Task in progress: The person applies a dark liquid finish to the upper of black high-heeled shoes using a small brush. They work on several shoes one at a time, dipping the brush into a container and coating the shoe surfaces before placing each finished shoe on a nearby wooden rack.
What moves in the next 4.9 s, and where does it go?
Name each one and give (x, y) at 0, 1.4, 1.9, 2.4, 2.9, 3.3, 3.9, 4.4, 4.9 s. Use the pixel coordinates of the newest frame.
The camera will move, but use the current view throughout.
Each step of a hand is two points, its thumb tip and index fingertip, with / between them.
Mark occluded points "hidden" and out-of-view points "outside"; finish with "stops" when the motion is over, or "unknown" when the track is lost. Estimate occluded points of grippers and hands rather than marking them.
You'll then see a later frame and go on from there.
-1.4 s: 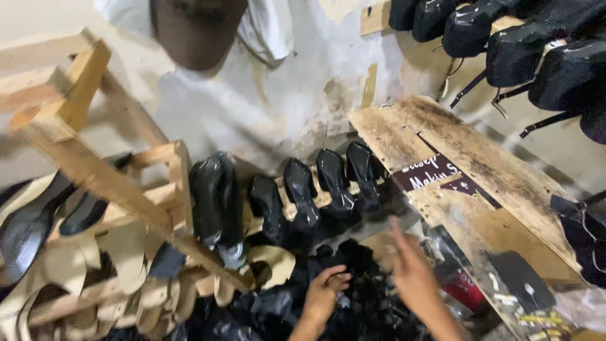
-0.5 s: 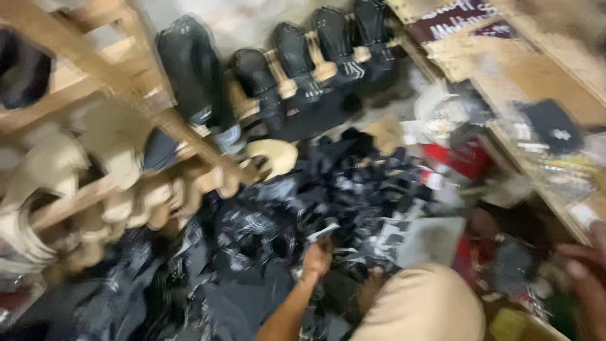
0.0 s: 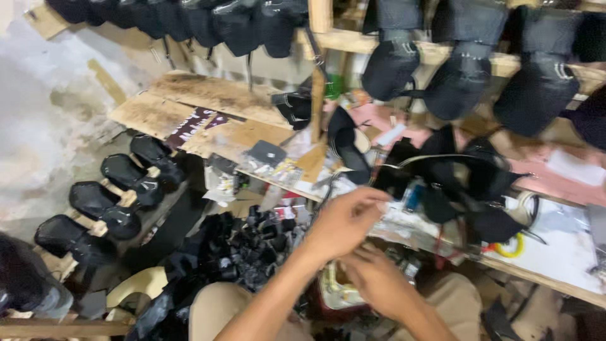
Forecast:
black pointed-toe shoe with ankle strap: (439, 178) (574, 220) (452, 239) (362, 259) (275, 271) (303, 252) (336, 238) (333, 248) (342, 254)
left hand: (388, 207)/(390, 194) (579, 269)/(587, 216) (356, 257)/(388, 257) (344, 319)/(339, 294) (243, 299)/(274, 287) (272, 286)/(296, 274) (314, 281)/(323, 266) (303, 285)/(319, 273) (302, 279)/(316, 270)
right hand: (346, 269)/(340, 255) outside (599, 249)/outside (350, 232)/(442, 161) (377, 305)/(375, 275) (381, 289)/(386, 273) (362, 313)/(343, 272) (372, 300)/(335, 304) (374, 306)/(331, 300)

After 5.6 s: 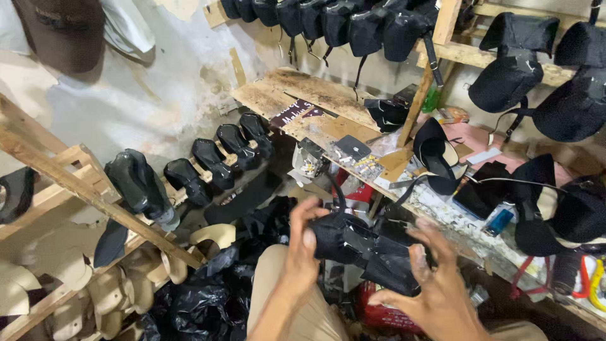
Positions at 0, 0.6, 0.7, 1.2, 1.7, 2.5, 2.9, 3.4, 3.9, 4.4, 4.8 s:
black pointed-toe shoe with ankle strap: (365, 251) (344, 250) (345, 253) (341, 269) (325, 282) (325, 296) (355, 305) (355, 298) (341, 303) (331, 309) (320, 304)
left hand: (308, 232)/(315, 202) (317, 213)/(325, 215) (322, 216)/(329, 221) (332, 211)/(336, 223) (345, 222)/(349, 229) (351, 231)/(350, 245) (385, 229)/(383, 247) (364, 226)/(361, 247) (364, 232)/(365, 247) (357, 231)/(361, 243) (350, 226)/(356, 236)
right hand: (372, 306)/(413, 249) (368, 287)/(369, 240) (371, 285)/(369, 235) (389, 259)/(357, 236) (391, 291)/(358, 268) (430, 280)/(425, 296) (421, 301)/(388, 276) (410, 304)/(376, 286) (394, 299)/(365, 274) (407, 297)/(383, 264) (392, 288)/(361, 269)

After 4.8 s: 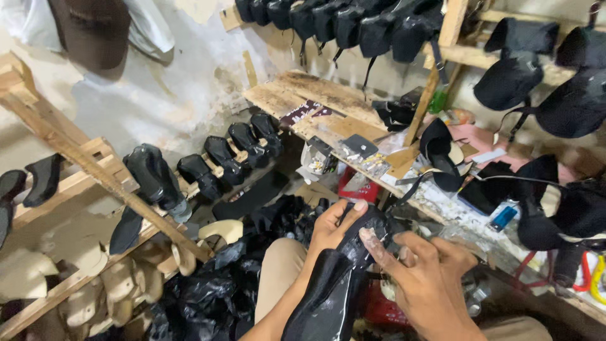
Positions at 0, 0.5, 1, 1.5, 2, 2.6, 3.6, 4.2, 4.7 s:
black pointed-toe shoe with ankle strap: (331, 279) (342, 248) (338, 244) (333, 248) (351, 251) (361, 260) (357, 255) (340, 251) (350, 246)
left hand: (361, 207)/(366, 217) (331, 181)/(330, 179) (313, 226)/(347, 230) (315, 225)/(347, 225) (338, 235)/(364, 241) (347, 248)/(368, 259) (347, 226)/(368, 241) (332, 219)/(353, 229) (342, 213)/(364, 229)
right hand: (400, 266)/(371, 247) (345, 289)/(383, 224) (379, 266)/(372, 238) (418, 278)/(423, 269) (453, 259)/(432, 267) (411, 270)/(389, 240) (385, 283)/(351, 275) (413, 278)/(410, 259) (424, 267)/(416, 257)

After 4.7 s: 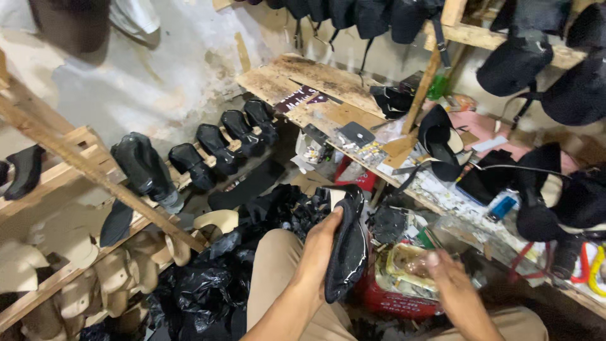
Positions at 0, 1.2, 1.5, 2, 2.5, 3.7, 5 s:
black pointed-toe shoe with ankle strap: (347, 244) (342, 247) (340, 249) (345, 228) (342, 209) (369, 230) (361, 259)
left hand: (339, 210)/(362, 226) (339, 213)/(359, 225) (333, 215)/(355, 222) (330, 206)/(351, 208) (326, 202)/(340, 200) (371, 247)/(369, 235) (348, 229)/(364, 246)
right hand: (425, 265)/(416, 253) (368, 277)/(347, 268) (376, 271)/(341, 262) (344, 266)/(384, 221) (401, 265)/(405, 252) (405, 283)/(392, 249) (392, 256)/(364, 246)

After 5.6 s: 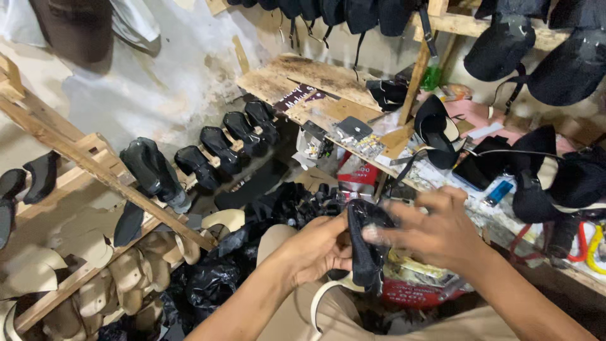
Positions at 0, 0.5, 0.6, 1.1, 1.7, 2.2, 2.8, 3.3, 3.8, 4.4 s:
black pointed-toe shoe with ankle strap: (366, 246) (364, 247) (364, 247) (354, 245) (354, 222) (347, 226) (359, 236) (363, 246) (358, 257) (360, 253)
left hand: (359, 209)/(374, 231) (349, 218)/(364, 234) (353, 217)/(365, 232) (333, 207)/(356, 224) (342, 213)/(359, 221) (326, 206)/(341, 203) (352, 216)/(366, 214) (360, 225)/(372, 228) (356, 224)/(369, 231) (355, 231)/(367, 219)
right hand: (399, 240)/(377, 239) (394, 222)/(362, 224) (397, 218)/(359, 218) (393, 243)/(370, 255) (360, 239)/(373, 195) (404, 267)/(420, 260) (439, 232)/(418, 245) (416, 231)/(389, 207) (415, 238)/(378, 235) (414, 234)/(377, 226)

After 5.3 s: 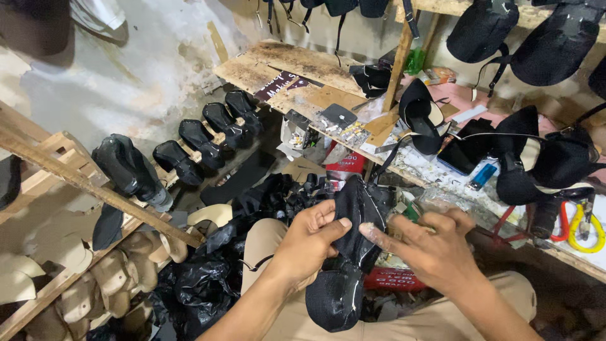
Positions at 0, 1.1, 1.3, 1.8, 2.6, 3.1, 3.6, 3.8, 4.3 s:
black pointed-toe shoe with ankle strap: (350, 251) (335, 231) (338, 227) (347, 238) (336, 231) (336, 220) (327, 199) (329, 202) (335, 228)
left hand: (349, 222)/(357, 211) (325, 206)/(331, 190) (331, 206)/(337, 192) (349, 216)/(358, 200) (335, 209)/(341, 200) (334, 201)/(337, 189) (325, 202)/(330, 185) (323, 201)/(325, 185) (329, 212)/(336, 195)
right hand: (399, 239)/(369, 231) (404, 247)/(419, 240) (408, 241)/(410, 242) (394, 233)/(362, 199) (383, 245)/(351, 227) (379, 265)/(343, 247) (364, 276)/(336, 252) (371, 274)/(337, 254) (379, 257)/(345, 245)

